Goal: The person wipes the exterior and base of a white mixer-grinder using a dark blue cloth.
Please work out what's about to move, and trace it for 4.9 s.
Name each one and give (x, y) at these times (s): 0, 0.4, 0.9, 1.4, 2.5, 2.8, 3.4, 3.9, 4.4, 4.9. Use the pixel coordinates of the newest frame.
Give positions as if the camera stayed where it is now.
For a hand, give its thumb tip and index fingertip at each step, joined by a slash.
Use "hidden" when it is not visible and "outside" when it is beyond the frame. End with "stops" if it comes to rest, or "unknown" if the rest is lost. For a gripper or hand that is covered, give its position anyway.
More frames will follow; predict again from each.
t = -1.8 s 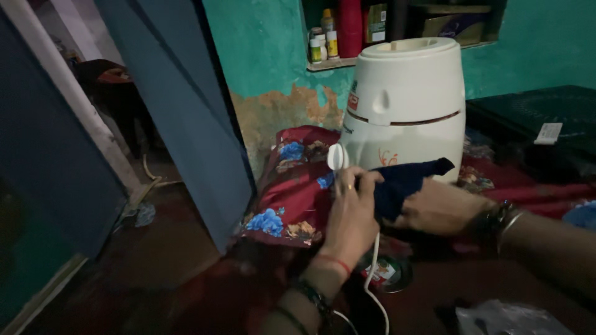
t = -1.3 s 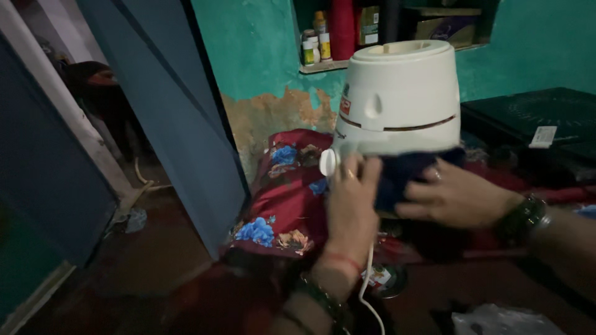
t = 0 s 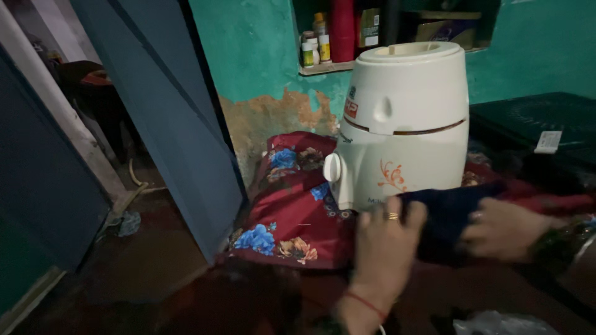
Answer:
dark blue cloth: (447, 216) (383, 195) (445, 219) (402, 201) (443, 213) (442, 214) (426, 207) (405, 201) (416, 203) (416, 197)
left hand: (406, 224)/(413, 205) (350, 209)/(347, 189) (405, 222)/(409, 211) (368, 214)/(369, 197) (402, 220)/(405, 207) (403, 217)/(405, 206) (386, 213)/(388, 200) (368, 207)/(370, 189) (382, 212)/(380, 195) (381, 207)/(383, 194)
right hand: (487, 252)/(479, 248) (400, 235)/(377, 225) (477, 249)/(467, 243) (427, 241)/(411, 234) (481, 242)/(470, 236) (470, 244)/(441, 236) (463, 235)/(449, 228) (442, 244)/(429, 236) (437, 236)/(417, 227) (447, 235)/(415, 230)

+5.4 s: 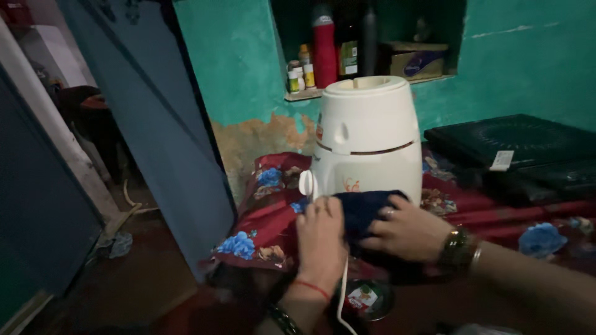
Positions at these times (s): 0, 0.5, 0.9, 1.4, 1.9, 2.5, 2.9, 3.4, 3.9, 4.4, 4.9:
dark blue cloth: (365, 212) (435, 176) (435, 196) (453, 192) (450, 137) (399, 158) (388, 227) (385, 184) (386, 136) (400, 218) (395, 135)
left hand: (336, 219)/(334, 206) (404, 195)/(415, 171) (414, 202)/(418, 187) (438, 211)/(441, 195) (430, 145)/(434, 140) (371, 180)/(378, 163) (358, 233)/(366, 222) (353, 189)/(359, 182) (348, 144)/(353, 134) (372, 217)/(375, 214) (368, 146)/(381, 112)
right hand: (386, 246)/(369, 243) (415, 209)/(408, 172) (443, 219)/(419, 216) (444, 226)/(433, 215) (438, 179)/(433, 148) (405, 197)/(385, 174) (396, 245)/(373, 235) (389, 217)/(372, 201) (395, 168)/(372, 154) (414, 240)/(393, 233) (404, 164)/(384, 143)

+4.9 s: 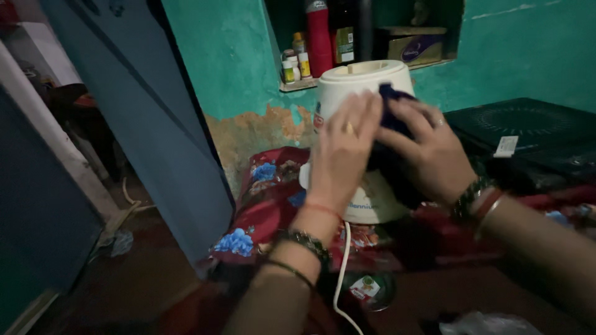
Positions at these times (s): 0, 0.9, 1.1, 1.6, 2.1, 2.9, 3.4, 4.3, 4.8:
dark blue cloth: (389, 126) (382, 130) (385, 158) (383, 205) (392, 148) (405, 127) (413, 183) (439, 164) (443, 160)
left hand: (362, 137)/(374, 101) (354, 138)/(368, 98) (360, 170)/(367, 133) (355, 214)/(364, 184) (367, 154)/(378, 119) (381, 133)/(392, 98) (395, 189)/(405, 155) (427, 158)/(425, 143) (431, 138)/(432, 133)
right hand: (400, 155)/(378, 134) (398, 153)/(371, 135) (399, 183)/(374, 164) (399, 224)/(373, 209) (414, 168)/(385, 151) (429, 142)/(402, 131) (424, 205)/(411, 188) (438, 187)/(437, 153) (441, 175)/(443, 137)

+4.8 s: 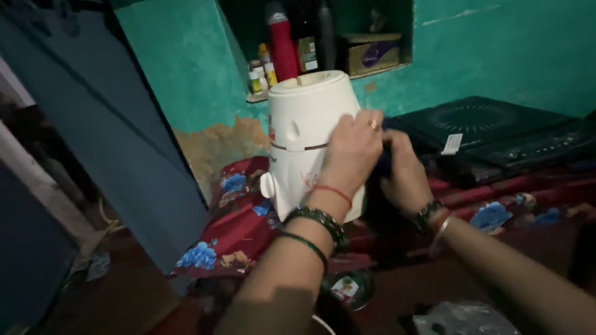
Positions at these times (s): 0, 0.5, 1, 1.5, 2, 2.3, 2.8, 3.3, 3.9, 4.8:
dark blue cloth: (384, 158) (381, 182) (387, 136) (356, 130) (349, 151) (375, 137) (367, 137) (369, 150) (367, 154) (373, 163)
white mixer-grinder base: (313, 147) (313, 147) (313, 147) (322, 160) (312, 147) (326, 152) (328, 154) (321, 159) (322, 156) (330, 150)
left hand: (371, 138)/(372, 133) (375, 165)/(375, 155) (376, 110)/(379, 105) (361, 73)/(348, 60) (373, 66)/(349, 47) (372, 71)/(352, 78) (351, 69)/(330, 80) (344, 81)/(328, 91) (335, 80)/(326, 92) (364, 74)/(356, 79)
right hand: (385, 172)/(382, 136) (376, 195)/(384, 154) (377, 150)/(390, 107) (349, 141)/(363, 112) (330, 150)/(345, 120) (377, 114)/(380, 103) (369, 137)/(385, 121) (370, 153)/(390, 136) (360, 162)/(389, 139) (364, 171)/(398, 150)

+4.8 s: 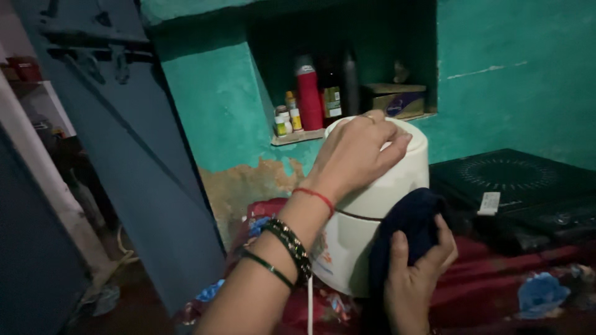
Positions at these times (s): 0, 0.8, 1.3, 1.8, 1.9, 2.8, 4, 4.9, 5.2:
dark blue cloth: (408, 228) (389, 157) (369, 187) (392, 176) (370, 188) (419, 195) (407, 240) (382, 218) (370, 277)
white mixer-grinder base: (361, 212) (356, 211) (349, 217) (354, 216) (353, 219) (366, 211) (352, 201) stops
left hand: (403, 139)/(393, 142) (367, 128)/(369, 135) (362, 114)/(364, 136) (364, 121)/(361, 133) (364, 123)/(364, 131) (387, 140)/(362, 144) (401, 206)/(418, 187) (361, 230)/(373, 207) (352, 270)/(359, 257)
right hand: (397, 236)/(437, 216) (389, 166)/(406, 138) (369, 212)/(378, 183) (388, 185)/(406, 163) (364, 216)/(381, 188) (421, 198)/(422, 183) (408, 251)/(416, 217) (379, 251)/(384, 206) (384, 298)/(364, 262)

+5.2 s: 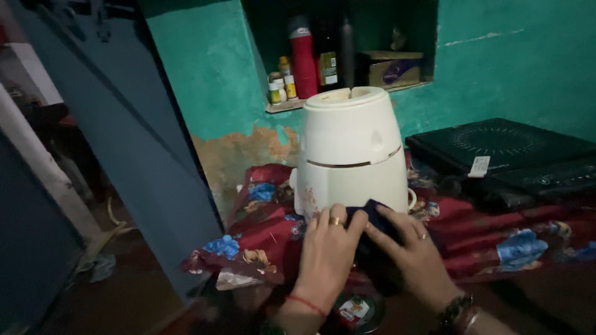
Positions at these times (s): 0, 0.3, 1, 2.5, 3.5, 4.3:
dark blue cloth: (371, 233) (362, 181) (351, 179) (342, 239) (348, 240) (431, 233)
left hand: (353, 227)/(361, 215) (338, 188)/(348, 170) (322, 181)/(321, 176) (315, 236)/(313, 228) (325, 239)/(327, 224) (411, 238)/(411, 227)
right hand: (383, 252)/(365, 219) (381, 213)/(360, 179) (374, 207)/(339, 182) (360, 263)/(336, 245) (367, 260)/(345, 244) (444, 241)/(423, 230)

